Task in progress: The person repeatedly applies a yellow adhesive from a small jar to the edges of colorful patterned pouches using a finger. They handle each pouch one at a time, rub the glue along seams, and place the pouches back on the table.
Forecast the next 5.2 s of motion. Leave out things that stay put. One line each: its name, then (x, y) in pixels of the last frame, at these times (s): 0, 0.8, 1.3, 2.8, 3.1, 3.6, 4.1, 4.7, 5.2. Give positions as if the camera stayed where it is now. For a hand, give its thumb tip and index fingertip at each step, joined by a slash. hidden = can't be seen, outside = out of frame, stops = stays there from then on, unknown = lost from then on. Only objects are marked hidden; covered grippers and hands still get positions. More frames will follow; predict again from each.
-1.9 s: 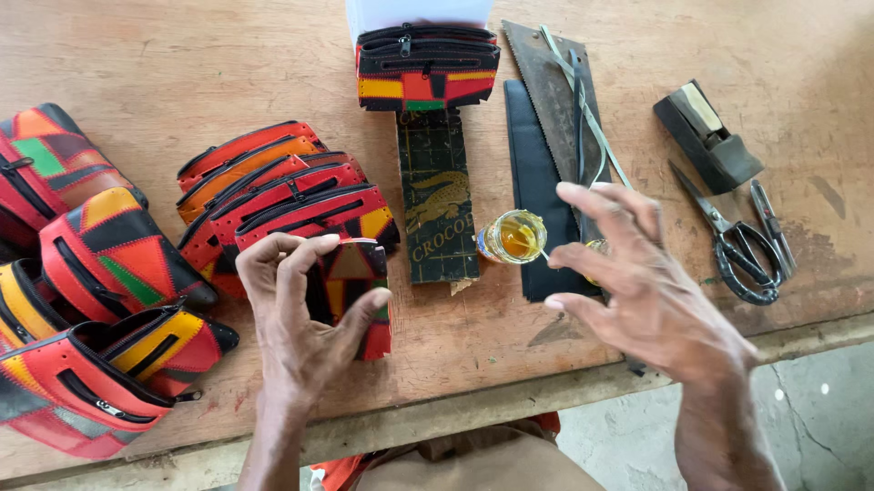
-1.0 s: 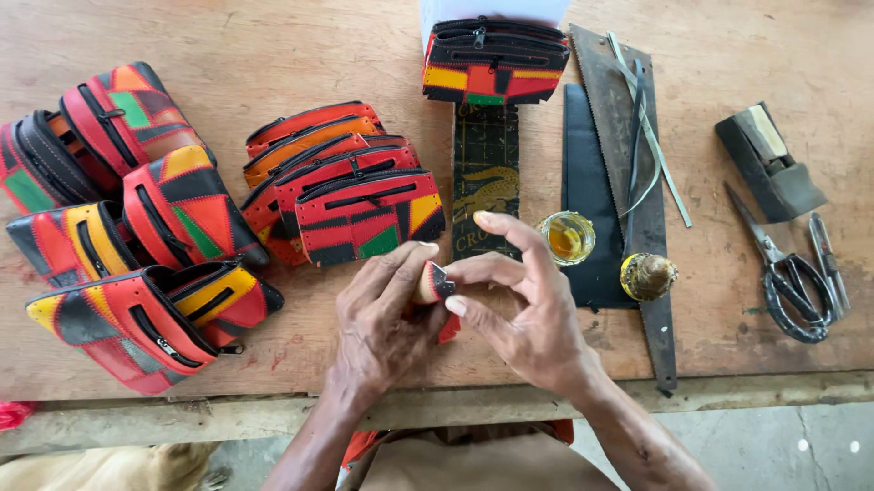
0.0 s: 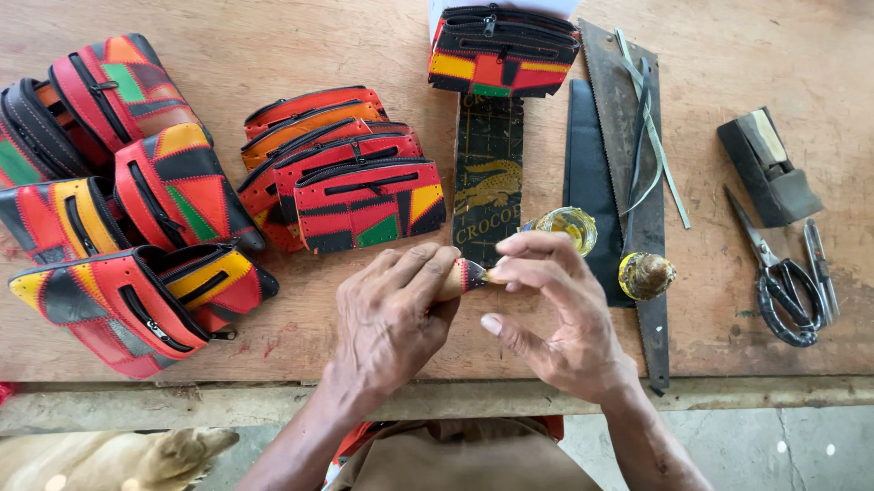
red patchwork zipper pouch: (451, 280) (421, 376) (417, 374) (434, 284) (436, 285) (436, 284) (453, 290) (464, 296) (468, 294)
left hand: (452, 289)/(451, 248) (469, 374)/(474, 343) (468, 370)/(478, 331) (468, 293)/(461, 253) (464, 295)/(459, 254) (461, 295)/(455, 250) (471, 302)/(465, 265) (495, 309)/(479, 268) (484, 309)/(482, 269)
right hand: (486, 322)/(495, 275) (505, 346)/(491, 325) (483, 372)/(472, 322) (516, 336)/(526, 269) (500, 332)/(505, 271) (532, 285)/(513, 261) (573, 278)/(573, 240) (586, 291)/(590, 245) (532, 352)/(544, 283)

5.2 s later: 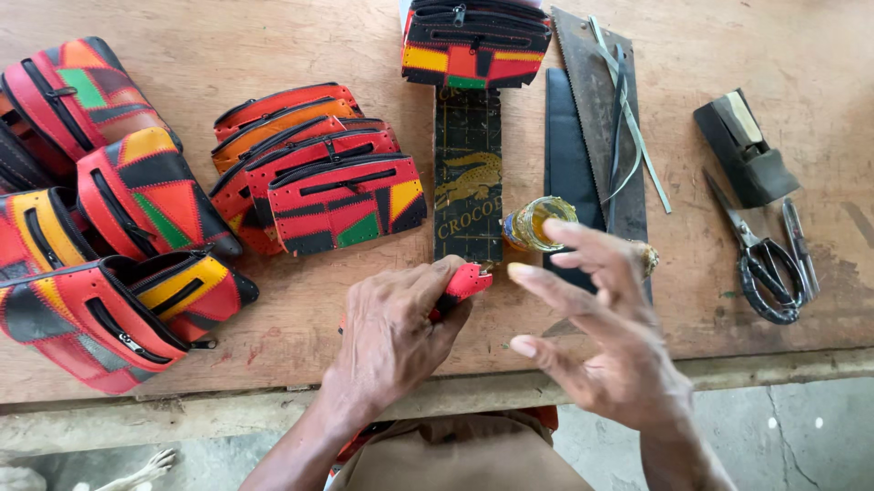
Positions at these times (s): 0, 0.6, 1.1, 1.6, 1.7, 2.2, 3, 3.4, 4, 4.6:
red patchwork zipper pouch: (451, 291) (449, 328) (441, 361) (444, 339) (445, 337) (440, 330) (436, 316) (398, 298) (445, 277) (444, 283)
left hand: (466, 305)/(464, 264) (479, 353)/(463, 337) (465, 406)/(453, 382) (455, 368)/(484, 319) (452, 368)/(487, 318) (456, 355)/(481, 300) (469, 354)/(471, 288) (317, 316)/(401, 216) (485, 307)/(475, 229) (472, 301)/(456, 252)
right hand: (516, 346)/(524, 276) (506, 353)/(496, 315) (517, 331)/(496, 338) (529, 342)/(526, 326) (517, 352)/(509, 333) (523, 378)/(509, 342) (557, 364)/(559, 306) (480, 314)/(521, 224) (502, 322)/(558, 223) (545, 280)/(549, 231)

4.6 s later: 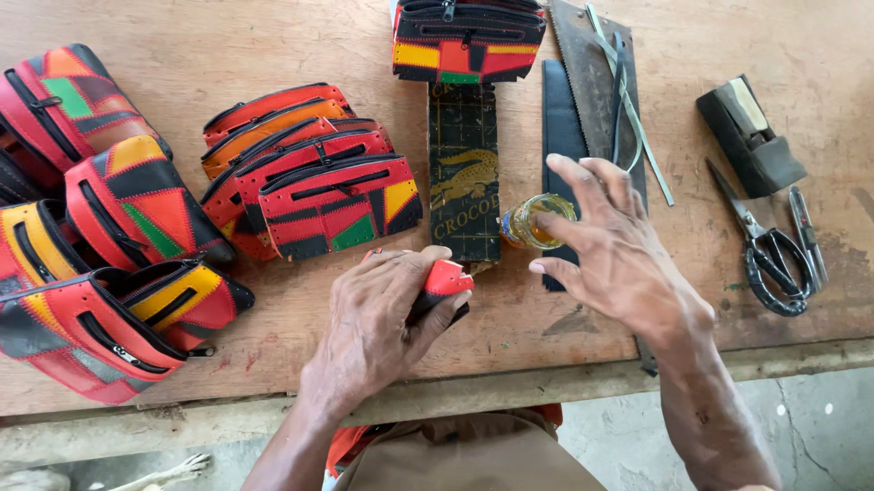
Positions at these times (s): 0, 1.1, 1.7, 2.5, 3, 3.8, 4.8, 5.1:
red patchwork zipper pouch: (430, 284) (424, 276) (434, 289) (439, 335) (451, 297) (443, 317) (442, 278) (442, 275)
left hand: (460, 301)/(442, 251) (457, 293)/(448, 251) (459, 321)/(457, 266) (473, 360)/(473, 295) (482, 329)/(454, 257) (467, 315)/(466, 242) (460, 282)/(450, 223) (450, 278)/(451, 222)
right hand: (538, 275)/(540, 225) (487, 352)/(486, 276) (508, 308)/(505, 274) (540, 398)/(490, 323) (487, 309)/(541, 219) (552, 279)/(555, 213) (557, 306)/(589, 234) (485, 355)/(484, 269)

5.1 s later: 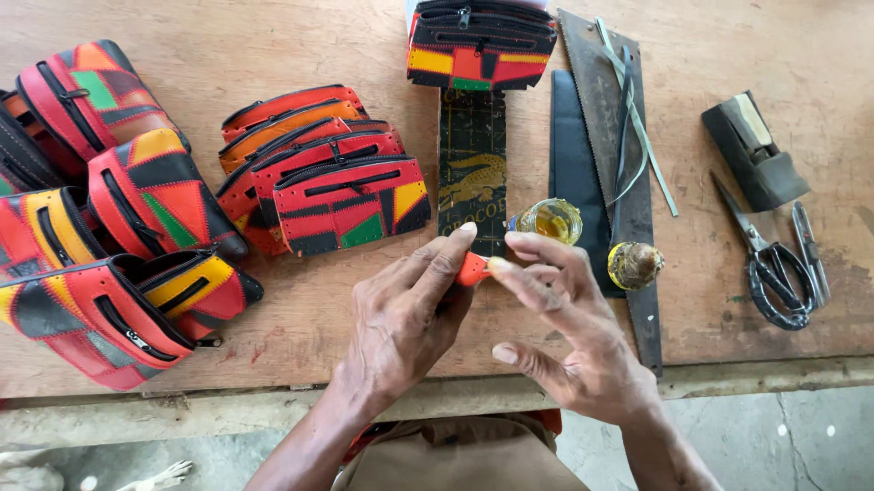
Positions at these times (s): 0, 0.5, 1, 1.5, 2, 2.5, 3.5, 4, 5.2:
red patchwork zipper pouch: (457, 276) (463, 275) (441, 344) (424, 393) (432, 352) (474, 300) (528, 96) (524, 66) (497, 67)
red patchwork zipper pouch: (352, 206) (352, 206) (352, 206) (352, 206) (352, 206) (352, 206) (352, 206) (352, 206) (379, 237)
left hand: (465, 279)/(469, 223) (463, 284)/(472, 227) (474, 340)/(493, 271) (479, 384)/(502, 311) (476, 348)/(483, 250) (452, 283)/(382, 173) (534, 59)/(549, 49) (538, 42)/(542, 23) (407, 209)/(381, 186)
right hand: (497, 355)/(499, 270) (513, 297)/(518, 255) (521, 314)/(509, 289) (516, 306)/(503, 298) (582, 371)/(564, 278) (489, 325)/(558, 231) (653, 283)/(701, 225) (674, 283)/(710, 229) (565, 282)/(562, 224)

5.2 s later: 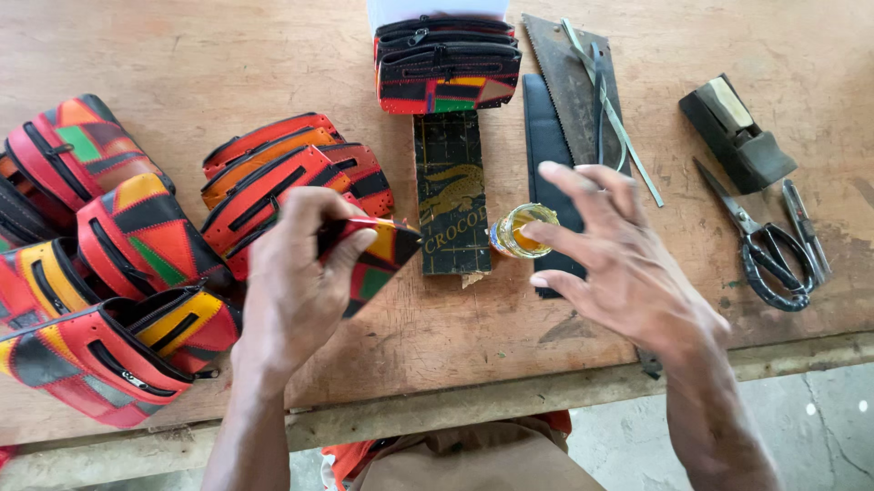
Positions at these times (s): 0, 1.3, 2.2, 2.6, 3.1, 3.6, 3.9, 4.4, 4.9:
red patchwork zipper pouch: (362, 259) (414, 272) (448, 297) (430, 286) (433, 284) (438, 287) (441, 295) (442, 359) (440, 367)
left hand: (368, 234)/(340, 215) (423, 263)/(396, 225) (459, 316)/(410, 236) (423, 305)/(412, 253) (422, 304)/(412, 251) (426, 306)/(422, 254) (427, 317)/(428, 266) (435, 373)/(463, 327) (429, 375)/(457, 339)
right hand: (535, 288)/(526, 232) (475, 319)/(498, 236) (458, 301)/(497, 215) (489, 342)/(491, 282) (464, 354)/(458, 290) (473, 331)/(464, 291) (476, 331)/(468, 297) (503, 313)/(480, 305) (506, 312)/(485, 297)

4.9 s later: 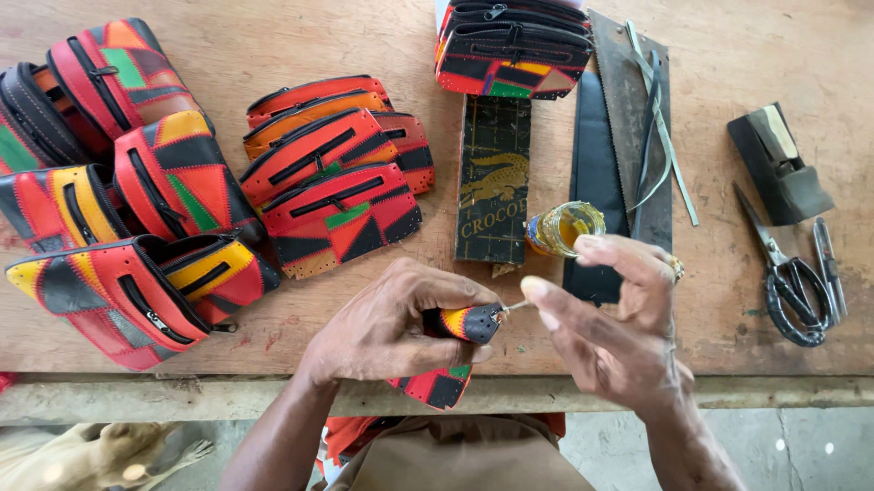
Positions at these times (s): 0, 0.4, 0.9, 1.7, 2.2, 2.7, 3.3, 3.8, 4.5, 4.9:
red patchwork zipper pouch: (448, 348) (448, 331) (447, 328) (482, 344) (456, 291) (448, 276) (436, 271) (432, 272) (459, 320) (459, 336)
left hand: (463, 355)/(494, 322) (461, 349)/(493, 305) (466, 350)/(496, 294) (464, 385)/(505, 298) (492, 311)/(472, 270) (483, 288)/(462, 251) (476, 282)/(467, 246) (472, 281)/(465, 246) (486, 360)/(487, 312) (487, 378)/(472, 332)
right hand: (544, 302)/(532, 283) (514, 326)/(511, 294) (513, 359)/(505, 314) (507, 320)/(570, 216) (589, 284)/(590, 233) (588, 286)/(594, 240) (510, 362)/(518, 272) (530, 293)/(521, 254) (523, 326)/(513, 307) (545, 297)/(516, 299)

